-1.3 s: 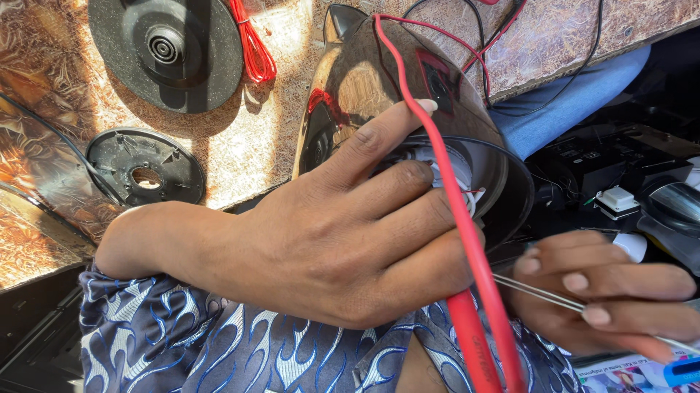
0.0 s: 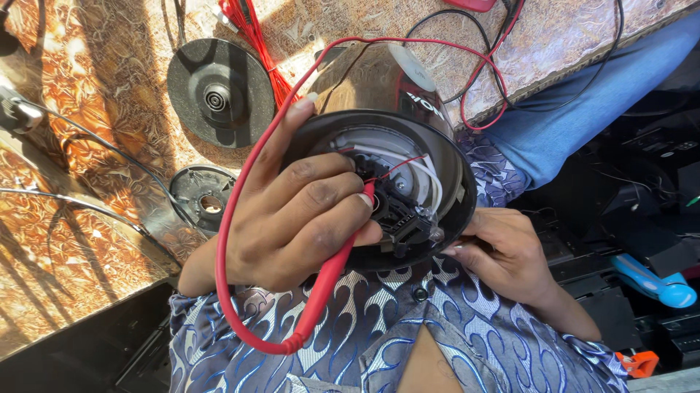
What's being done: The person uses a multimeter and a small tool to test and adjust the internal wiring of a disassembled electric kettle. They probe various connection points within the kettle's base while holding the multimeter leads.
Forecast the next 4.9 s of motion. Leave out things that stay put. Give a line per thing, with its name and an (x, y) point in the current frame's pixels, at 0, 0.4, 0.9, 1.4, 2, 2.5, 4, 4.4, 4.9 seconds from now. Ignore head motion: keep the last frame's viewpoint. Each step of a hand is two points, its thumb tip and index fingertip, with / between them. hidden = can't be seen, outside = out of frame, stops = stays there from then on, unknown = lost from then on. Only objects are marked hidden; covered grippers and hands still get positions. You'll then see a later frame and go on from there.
red multimeter probe with lead: (334, 265) (329, 274) (344, 301) (340, 296) (329, 285) (341, 290) (338, 290) (363, 292) (348, 286)
left hand: (378, 238)/(362, 208) (371, 236)/(356, 207) (373, 251)/(358, 227) (375, 247)/(359, 226) (365, 239)/(355, 219) (374, 243)/(356, 222) (370, 248)/(358, 223) (384, 242)/(365, 227) (387, 244)/(369, 220)
right hand: (449, 248)/(444, 242) (454, 237)/(443, 235) (455, 240)/(448, 240) (458, 239)/(448, 241) (454, 237)/(447, 242) (458, 234)/(452, 240) stops

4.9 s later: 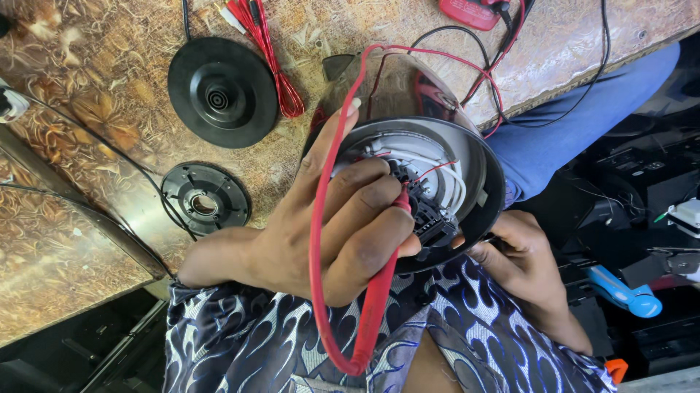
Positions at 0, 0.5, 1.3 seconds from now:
steel electric kettle: (405, 159) (401, 166) (412, 179)
red multimeter probe with lead: (380, 286) (415, 291) (406, 258)
left hand: (420, 245)/(399, 222) (429, 234)/(412, 230) (435, 229)/(424, 211)

